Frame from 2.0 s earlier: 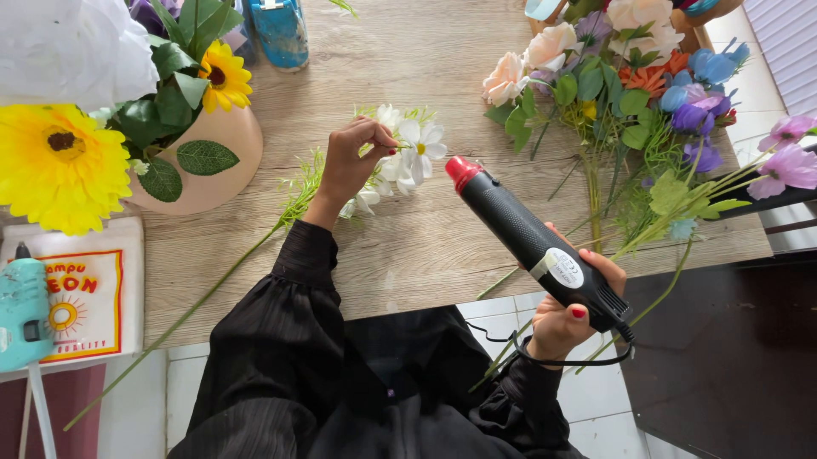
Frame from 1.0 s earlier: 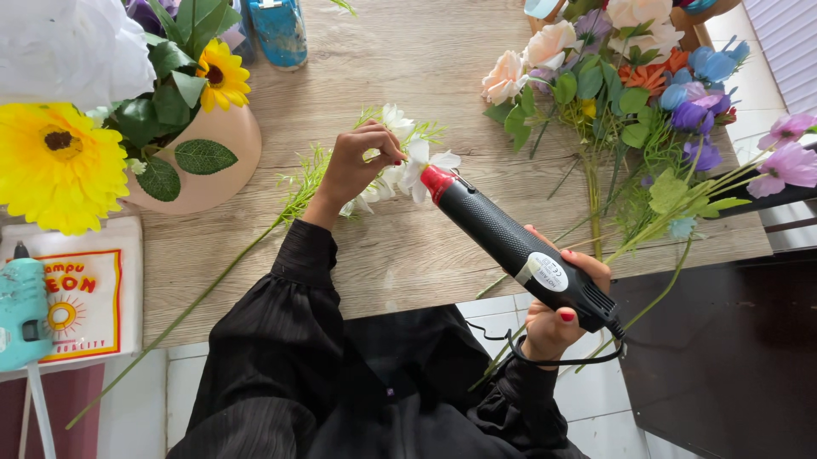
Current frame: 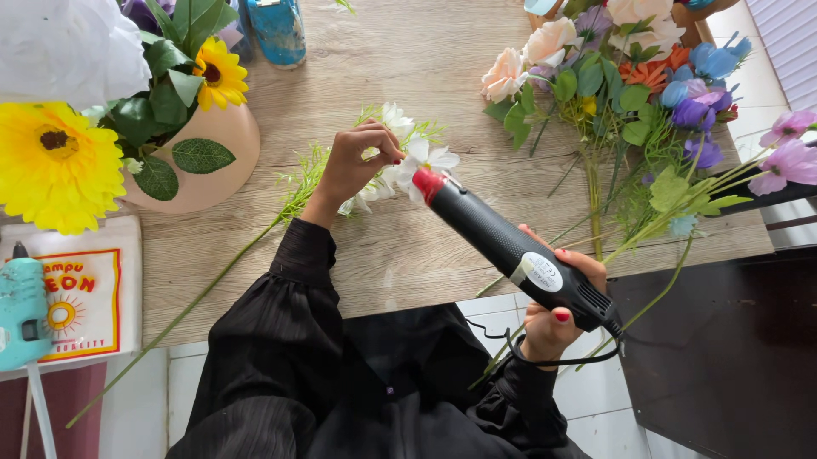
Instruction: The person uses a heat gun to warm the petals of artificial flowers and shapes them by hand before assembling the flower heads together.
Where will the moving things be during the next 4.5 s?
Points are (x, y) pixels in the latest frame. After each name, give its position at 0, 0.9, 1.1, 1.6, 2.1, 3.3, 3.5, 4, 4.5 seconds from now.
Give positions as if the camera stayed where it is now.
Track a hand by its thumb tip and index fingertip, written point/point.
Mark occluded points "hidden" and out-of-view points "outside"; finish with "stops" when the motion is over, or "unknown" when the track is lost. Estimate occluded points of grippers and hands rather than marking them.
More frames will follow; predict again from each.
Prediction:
right hand: (553, 313)/(559, 252) (546, 314)/(554, 254) (547, 314)/(557, 254) (557, 301)/(570, 244) (559, 313)/(563, 256) (559, 320)/(567, 268) (559, 319)/(571, 264) (562, 317)/(570, 266) (555, 327)/(560, 271)

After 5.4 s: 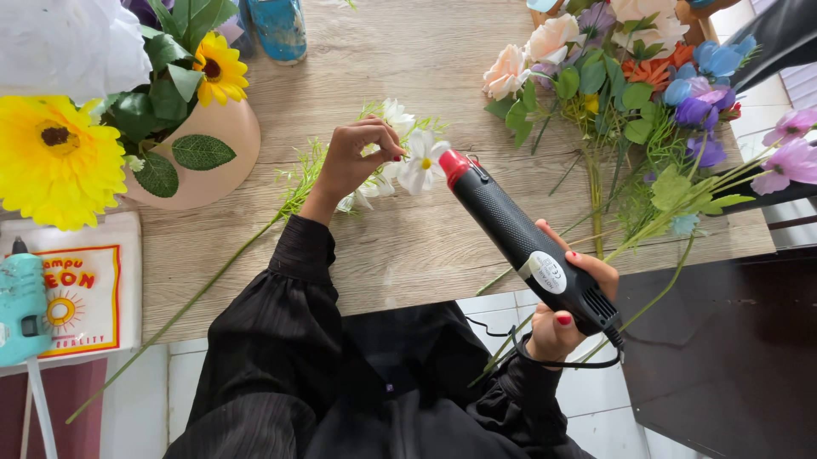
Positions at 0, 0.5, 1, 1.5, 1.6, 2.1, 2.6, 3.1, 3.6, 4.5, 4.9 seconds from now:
black heat gun with red nozzle: (527, 242) (529, 249) (526, 253) (521, 258) (527, 254) (520, 258) (518, 258) (517, 259) (516, 260) (513, 257) (522, 248)
right hand: (559, 318)/(572, 263) (556, 315)/(567, 262) (559, 316)/(568, 266) (562, 328)/(567, 273) (559, 319)/(570, 267) (559, 325)/(563, 271) (562, 328)/(564, 272) (556, 325)/(561, 272) (554, 328)/(557, 273) (557, 331)/(561, 275) (561, 327)/(569, 271)

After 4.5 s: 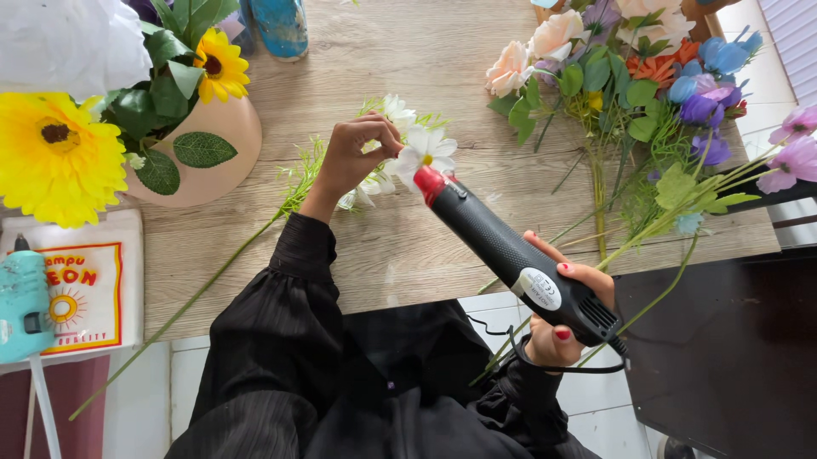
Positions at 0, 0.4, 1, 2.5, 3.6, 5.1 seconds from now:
black heat gun with red nozzle: (516, 256) (524, 248) (547, 223) (491, 180) stops
white artificial flower stem: (366, 181) (365, 181) (358, 169) (382, 162) (378, 174) (407, 176)
left hand: (405, 151)/(400, 151) (406, 150)/(400, 151) (381, 131)/(367, 136) (388, 135)/(385, 112) (387, 153)/(398, 128) (404, 173)/(406, 181)
right hand: (559, 331)/(564, 274) (563, 326)/(571, 270) (581, 282)/(594, 235) (499, 237)/(456, 201) (408, 204)/(404, 137) (418, 170)/(482, 131)

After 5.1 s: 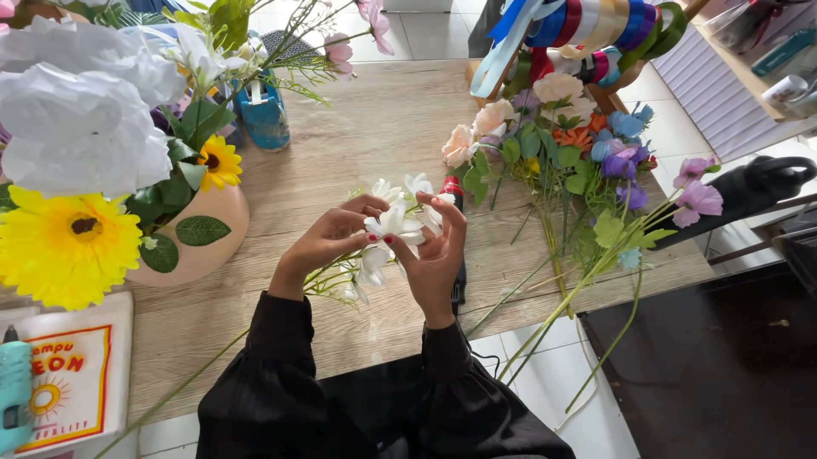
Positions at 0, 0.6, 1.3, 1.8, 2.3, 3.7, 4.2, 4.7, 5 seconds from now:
white artificial flower stem: (379, 242) (377, 245) (378, 246) (370, 240) (378, 210) (425, 272) (427, 263) stops
left hand: (376, 240)/(379, 246) (373, 241)/(385, 242) (371, 240)/(376, 244) (370, 228)/(369, 229) (368, 187)/(372, 188) (423, 265)/(432, 256) (421, 252)/(419, 242) (421, 248)/(420, 237) (417, 248)/(422, 227)
right hand: (388, 236)/(438, 200) (370, 244)/(422, 196) (370, 240)/(422, 188) (412, 272)/(442, 222) (428, 287)/(443, 246) (464, 230)/(461, 219) (412, 316)/(446, 285) (397, 278)/(423, 273) (391, 281)/(418, 280)

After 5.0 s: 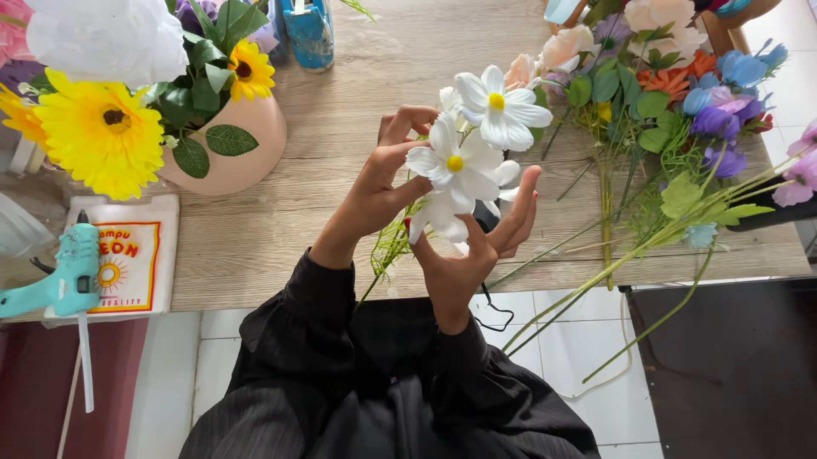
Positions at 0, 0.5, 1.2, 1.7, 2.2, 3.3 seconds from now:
white artificial flower stem: (449, 194) (438, 182) (434, 163) (437, 162) (443, 173) (448, 176)
left hand: (444, 178)/(455, 155) (430, 158)/(435, 146) (421, 132)/(424, 128) (433, 135)/(435, 130) (440, 151)/(445, 141) (452, 147)/(455, 138)
right hand: (412, 209)/(442, 214) (454, 242)/(456, 202) (431, 207)/(422, 200) (431, 209)/(404, 208) (484, 265)/(485, 237) (422, 261)/(397, 251)

